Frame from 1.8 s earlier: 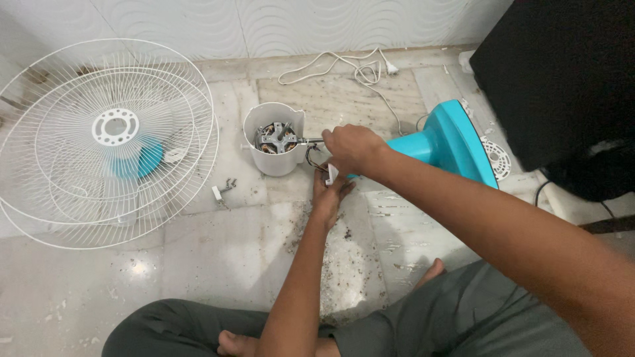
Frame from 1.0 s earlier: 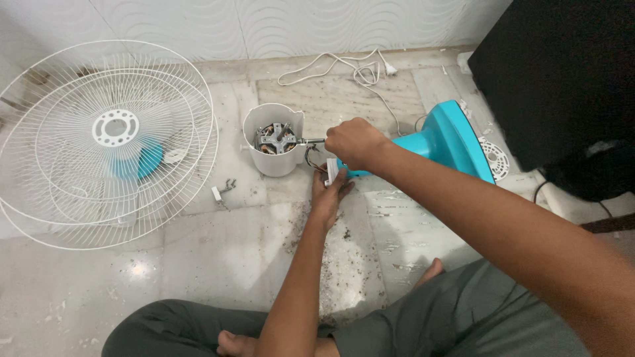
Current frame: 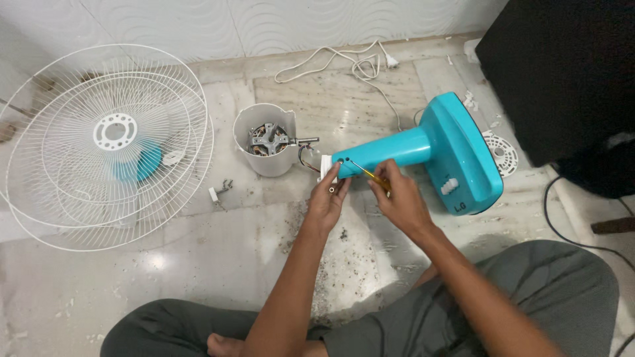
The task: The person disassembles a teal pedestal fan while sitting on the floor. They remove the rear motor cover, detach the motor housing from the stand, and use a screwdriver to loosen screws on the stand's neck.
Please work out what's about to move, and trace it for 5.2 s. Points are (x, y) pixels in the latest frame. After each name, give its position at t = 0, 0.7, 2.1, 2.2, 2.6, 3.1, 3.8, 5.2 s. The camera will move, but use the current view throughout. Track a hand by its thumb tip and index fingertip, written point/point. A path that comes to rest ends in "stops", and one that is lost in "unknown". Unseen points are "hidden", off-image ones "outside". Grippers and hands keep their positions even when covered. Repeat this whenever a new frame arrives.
yellow-handled screwdriver: (373, 177) (372, 170) (368, 163) (366, 170) (367, 189) (377, 191) (367, 195) (361, 197)
metal bolt: hidden hidden (352, 159) (352, 164) (351, 185) (350, 185) (345, 191) (343, 193)
left hand: (336, 167)/(339, 165) (336, 166)/(339, 171) (330, 168)/(333, 179) (334, 171)/(334, 180) (327, 190)/(332, 182) (334, 184)/(343, 178) (328, 180)/(339, 181) (335, 184)/(335, 186)
right hand: (371, 182)/(380, 172) (362, 171)/(365, 160) (356, 160)/(359, 152) (354, 165)/(358, 157) (357, 192)/(358, 181) (359, 193)/(358, 183) (352, 198)/(351, 186) (349, 199)/(349, 188)

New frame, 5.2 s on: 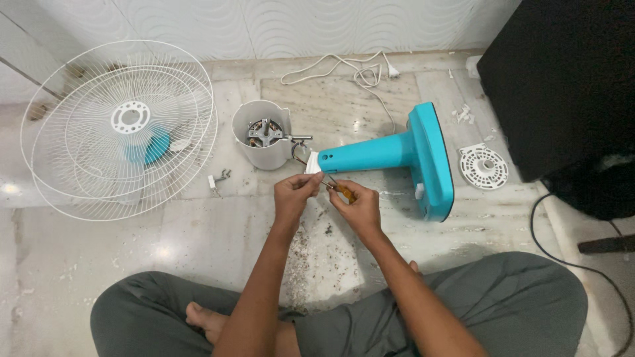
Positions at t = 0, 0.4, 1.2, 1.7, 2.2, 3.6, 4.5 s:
yellow-handled screwdriver: (342, 189) (343, 190) (347, 185) (351, 186) (359, 181) (346, 189) (349, 187)
metal bolt: (326, 184) (326, 185) (327, 183) (327, 180) (335, 174) (322, 184) (324, 182)
left hand: (319, 176)/(320, 178) (319, 177)/(319, 184) (318, 177)/(323, 169) (317, 173)/(315, 153) (306, 164)/(317, 152) (273, 162)/(318, 150) (272, 163)/(318, 153)
right hand: (330, 190)/(332, 180) (331, 191)/(332, 181) (331, 188)/(330, 182) (333, 186)/(330, 179) (339, 181)/(337, 174) (328, 191)/(324, 185) (330, 188)/(327, 183)

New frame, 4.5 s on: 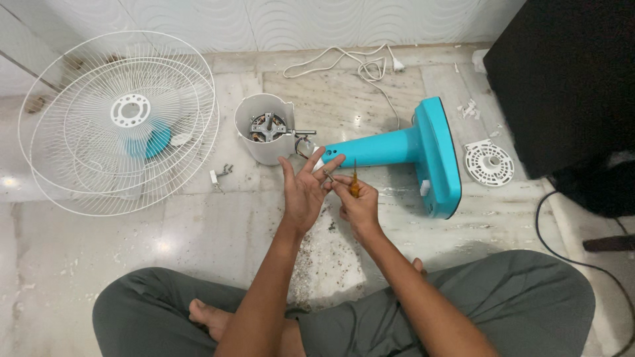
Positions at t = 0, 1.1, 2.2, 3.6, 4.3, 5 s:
yellow-handled screwdriver: (355, 183) (348, 187) (348, 187) (339, 188) (333, 193) (386, 157)
metal bolt: (329, 178) (324, 183) (323, 182) hidden (208, 188) (208, 186)
left hand: (278, 158)/(325, 148) (277, 159)/(325, 149) (279, 159)/(325, 150) (224, 192)/(218, 188) (208, 186)/(203, 188) (215, 186)/(207, 185)
right hand: (336, 184)/(333, 179) (328, 189)/(326, 182) (328, 189)/(325, 182) (329, 190)/(333, 185) (320, 192)/(328, 192) (377, 156)/(383, 149)

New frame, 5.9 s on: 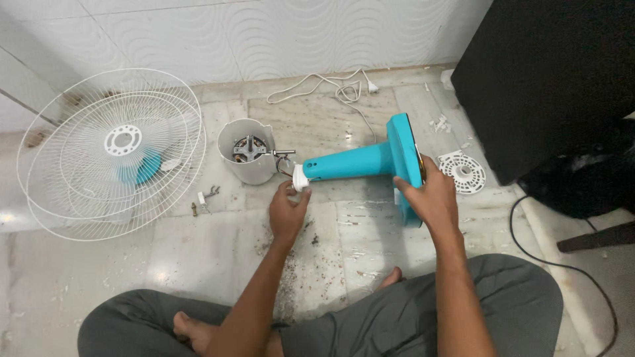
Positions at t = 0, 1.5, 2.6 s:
teal fan stand with base: (385, 161) (382, 169) (370, 144)
yellow-handled screwdriver: (422, 167) (419, 165) (397, 151)
fan motor in white housing: (248, 151) (250, 152) (257, 110)
left hand: (309, 191)/(293, 182) (274, 174)/(221, 157) (277, 132)/(236, 113)
right hand: (395, 179)/(414, 160) (395, 183)/(416, 159) (372, 168)/(404, 142)

